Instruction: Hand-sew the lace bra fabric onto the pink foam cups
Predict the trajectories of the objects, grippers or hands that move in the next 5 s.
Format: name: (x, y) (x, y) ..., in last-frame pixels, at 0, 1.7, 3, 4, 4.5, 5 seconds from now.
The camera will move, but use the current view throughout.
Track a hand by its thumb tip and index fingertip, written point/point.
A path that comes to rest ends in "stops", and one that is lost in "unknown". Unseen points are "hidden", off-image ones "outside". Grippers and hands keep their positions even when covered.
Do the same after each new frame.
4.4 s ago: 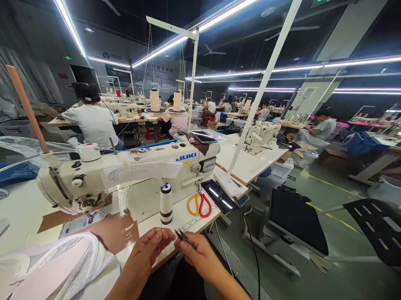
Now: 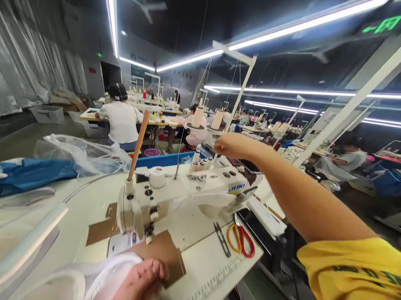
lace bra with pink foam cups: (88, 282) (88, 282) (88, 282) (88, 282) (88, 282) outside
hand needle with white thread: hidden (225, 230) (206, 259) (216, 233) (198, 239) (135, 278)
right hand: (214, 157)/(214, 159) (227, 228)/(227, 234) (214, 264)/(211, 267) (216, 237)/(216, 242) (198, 241)/(197, 244) (144, 285)/(140, 294)

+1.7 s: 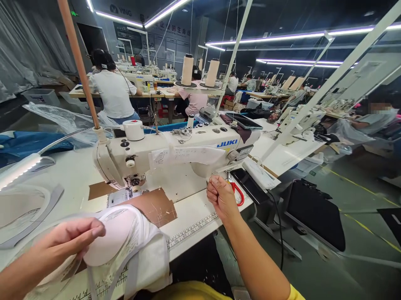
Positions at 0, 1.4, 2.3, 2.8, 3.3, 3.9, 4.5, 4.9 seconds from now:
lace bra with pink foam cups: (94, 246) (94, 246) (94, 246) (94, 246) (87, 256) (81, 255) (85, 252) (84, 253)
hand needle with white thread: (210, 180) (185, 199) (203, 184) (186, 190) (129, 219) (128, 209) (130, 205) (122, 215)
right hand: (211, 178)/(213, 184) (189, 200)/(189, 204) (202, 187)/(204, 192) (186, 192)/(185, 194) (138, 223)/(135, 229) (131, 214)/(127, 216) (130, 205)/(133, 211) (124, 218)/(127, 224)

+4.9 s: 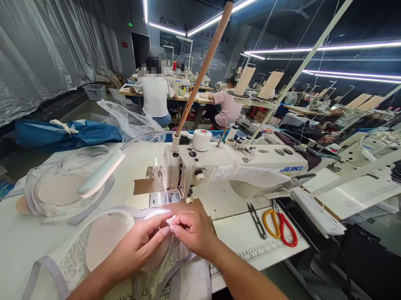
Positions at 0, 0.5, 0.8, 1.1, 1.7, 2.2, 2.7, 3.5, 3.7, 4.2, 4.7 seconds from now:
hand needle with white thread: (171, 224) (174, 237) (175, 248) (178, 260) (167, 231) (167, 221) (169, 231) (177, 221) (177, 221) (171, 227) (175, 221)
left hand: (168, 227)/(175, 221) (161, 214)/(157, 229) (160, 214)/(158, 229) (161, 217)/(157, 231) (164, 222)/(159, 238) (168, 231)/(158, 246) (165, 222)/(160, 239) (156, 217)/(148, 234) (154, 220)/(151, 224) (168, 229)/(170, 235) (164, 222)/(160, 239)

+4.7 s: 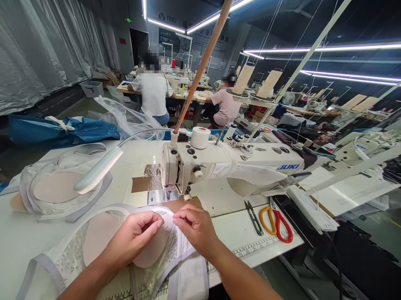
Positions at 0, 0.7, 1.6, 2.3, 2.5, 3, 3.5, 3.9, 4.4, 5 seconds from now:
black thread snips: (253, 217) (253, 217) (253, 217) (253, 217) (253, 217) (251, 215) (249, 213) (247, 210) (183, 233) (181, 231)
lace bra with pink foam cups: (130, 248) (131, 248) (131, 248) (131, 252) (130, 253) (125, 257) (126, 256) stops
hand needle with white thread: (173, 217) (168, 231) (171, 221) (168, 225) (169, 224) hidden hidden hidden hidden hidden
left hand: (162, 219)/(158, 235) (163, 222)/(164, 232) (163, 223)/(157, 239) (167, 231)/(175, 226) (167, 227)/(169, 235) (164, 221)/(155, 237) (165, 220)/(154, 235) (166, 221)/(155, 236) (170, 227)/(161, 240) (170, 229)/(160, 243)
right hand: (176, 218)/(174, 220) (167, 231)/(168, 238) (173, 221)/(171, 229) (173, 228)/(172, 237) (173, 227)/(171, 233) (242, 213)/(237, 206) (255, 218)/(250, 209) (249, 215)/(242, 213) (176, 241)/(171, 224) (177, 235)/(170, 226)

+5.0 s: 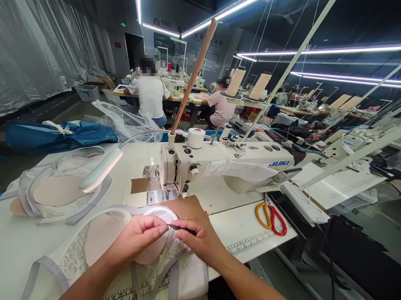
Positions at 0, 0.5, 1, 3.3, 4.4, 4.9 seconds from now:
black thread snips: (180, 228) (219, 208) stops
lace bra with pink foam cups: (130, 247) (134, 248) (130, 254) (151, 254) stops
hand needle with white thread: hidden hidden (185, 223) (270, 206) (277, 187) (319, 190)
left hand: (169, 225)/(161, 240) (157, 219)/(147, 232) (170, 234)/(156, 243) (227, 291)/(215, 245) (218, 229)/(215, 242) (224, 263)/(226, 254)
right hand: (176, 231)/(169, 223) (185, 218)/(181, 220) (190, 219)/(192, 226) (282, 202)/(269, 200) (308, 193)/(292, 189) (333, 194)/(335, 196)

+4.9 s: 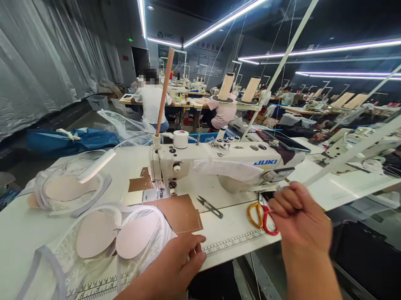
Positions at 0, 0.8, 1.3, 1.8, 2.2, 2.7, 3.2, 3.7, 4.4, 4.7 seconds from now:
lace bra with pink foam cups: (116, 242) (124, 247) (137, 237) (135, 228) (138, 229) (141, 225) (142, 225) (143, 227) stops
left hand: (202, 252)/(207, 246) (150, 215)/(160, 209) (156, 211)/(165, 206) (158, 211)/(161, 221) (157, 209)/(165, 215) (158, 209)/(166, 213) (160, 209)/(168, 213) (161, 210)/(168, 213) (159, 212)/(164, 218) (159, 212)/(163, 218)
right hand: (300, 186)/(303, 189) (167, 235)/(169, 224) (180, 220)/(185, 226) (171, 216)/(166, 218) (170, 219)/(162, 218) (170, 215)/(164, 220) (169, 216)/(164, 219) (172, 219)/(170, 225) (168, 217)/(164, 220) (169, 218)/(165, 220)

